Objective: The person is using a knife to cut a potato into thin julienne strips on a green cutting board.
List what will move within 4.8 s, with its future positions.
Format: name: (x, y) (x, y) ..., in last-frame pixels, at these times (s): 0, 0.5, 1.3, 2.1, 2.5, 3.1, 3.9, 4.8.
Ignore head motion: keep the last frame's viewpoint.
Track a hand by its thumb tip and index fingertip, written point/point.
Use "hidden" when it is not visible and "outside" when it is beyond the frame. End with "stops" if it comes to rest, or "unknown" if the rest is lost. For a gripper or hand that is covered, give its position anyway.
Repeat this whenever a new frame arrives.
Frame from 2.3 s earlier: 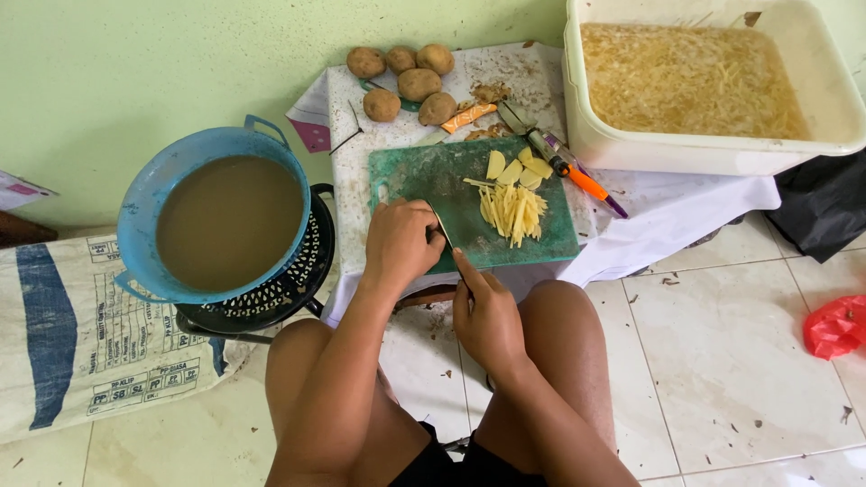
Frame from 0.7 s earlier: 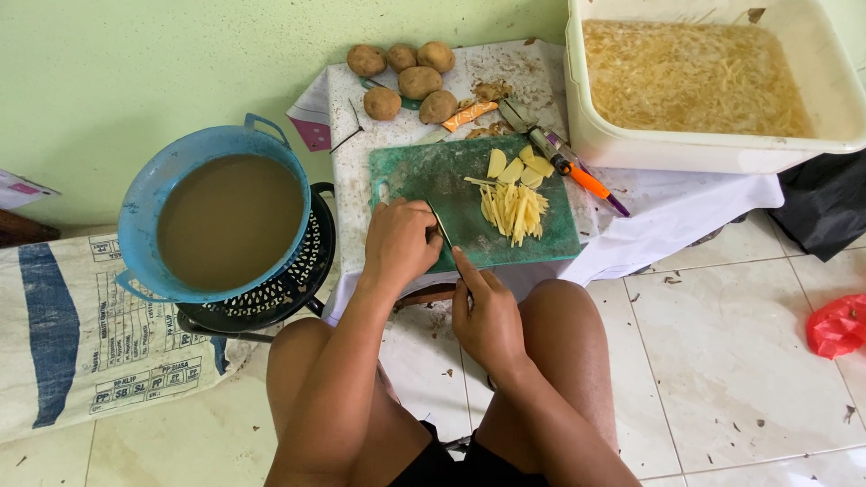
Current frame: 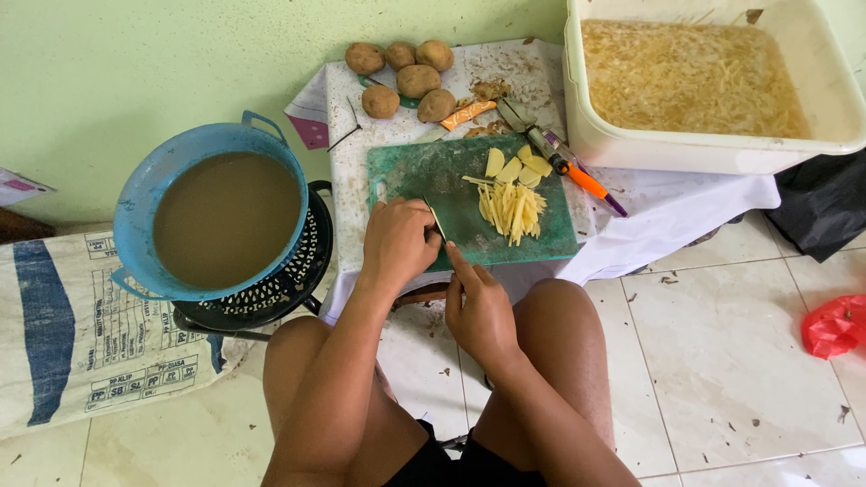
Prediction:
black-handled kitchen knife: (445, 239) (443, 241) (453, 252) (459, 244) (452, 249) (448, 245) (452, 253) (458, 254)
right hand: (459, 280)/(449, 242) (458, 278)/(448, 244) (467, 293)/(456, 257) (471, 287)/(460, 249) (466, 291)/(453, 252) (461, 285)/(449, 249) (466, 293)/(453, 257) (473, 298)/(461, 258)

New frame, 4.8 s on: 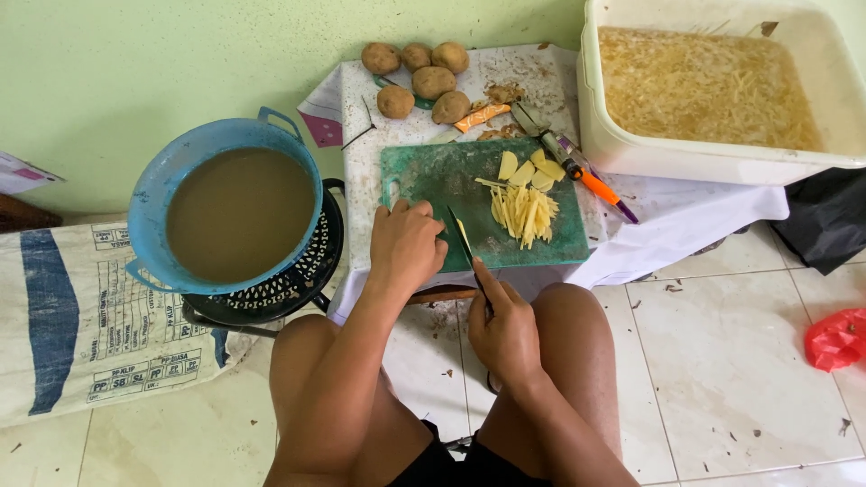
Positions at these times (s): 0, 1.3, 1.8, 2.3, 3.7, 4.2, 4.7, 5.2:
black-handled kitchen knife: (470, 254) (506, 228) (512, 236) (513, 258) (551, 232) (547, 233) (543, 235) (537, 233)
thin yellow potato slice: hidden hidden hidden hidden (502, 168) (505, 164) (498, 166) (469, 174)
left hand: (439, 234)/(436, 237) (477, 239)/(502, 215) (504, 245)/(515, 217) (512, 246)/(516, 218) (497, 167)/(516, 153) (501, 175)/(512, 152) (495, 180)/(508, 152) (464, 177)/(471, 165)
right hand: (483, 298)/(473, 258) (511, 274)/(507, 241) (514, 271)/(512, 237) (508, 275)/(502, 254) (556, 272)/(556, 241) (555, 271)/(554, 240) (551, 271)/(549, 240) (547, 268)/(545, 239)

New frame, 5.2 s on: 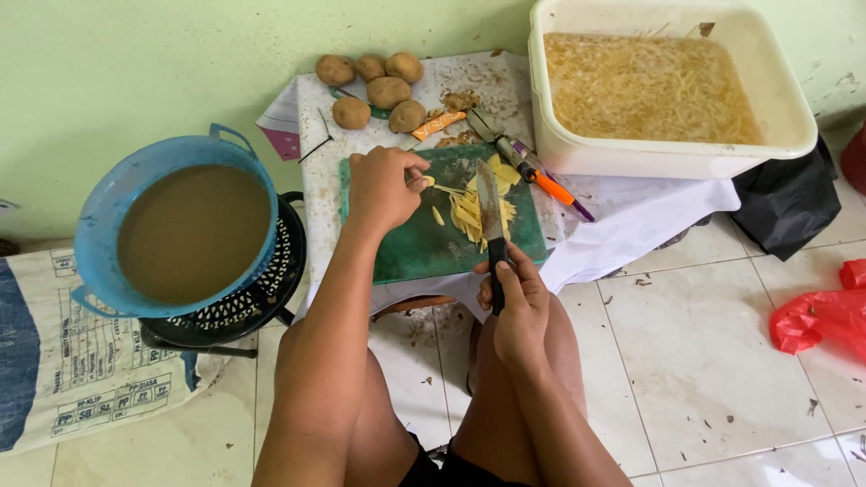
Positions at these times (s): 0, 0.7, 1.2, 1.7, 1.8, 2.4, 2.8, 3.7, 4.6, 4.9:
black-handled kitchen knife: (494, 234) (445, 248) (410, 278) (446, 256) (454, 254) (445, 254) (435, 258) (427, 256) (435, 264) (427, 250)
thin yellow potato slice: (426, 181) (324, 191) (333, 183) (372, 214) (382, 220) (408, 229) (408, 237) stops
left hand: (422, 184)/(428, 172) (319, 202)/(324, 193) (330, 195)/(335, 183) (359, 211)/(361, 199) (366, 219)/(371, 207) (396, 226)/(400, 210) (399, 239)/(404, 233) (402, 241)/(405, 236) stops
right hand: (505, 267)/(503, 239) (460, 278)/(459, 251) (429, 302)/(415, 271) (463, 286)/(457, 260) (466, 283)/(463, 256) (460, 284)/(457, 254) (449, 288)/(443, 257) (443, 289)/(432, 256) (447, 299)/(439, 266) (440, 282)/(431, 251)

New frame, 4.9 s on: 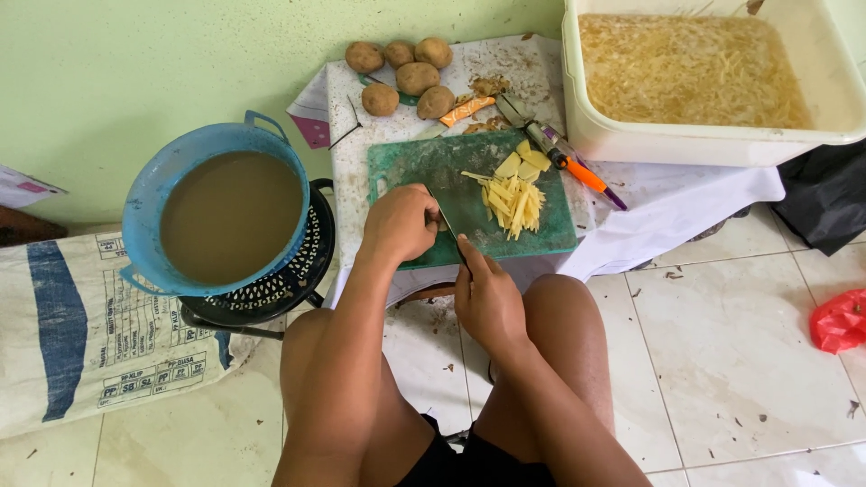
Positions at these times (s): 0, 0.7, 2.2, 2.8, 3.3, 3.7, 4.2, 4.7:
right hand: (468, 269)/(460, 237) (474, 282)/(466, 248) (468, 281)/(461, 248) (470, 286)/(463, 253) (469, 280)/(462, 247) (464, 273)/(457, 240) (475, 281)/(469, 246) (467, 282)/(459, 249)

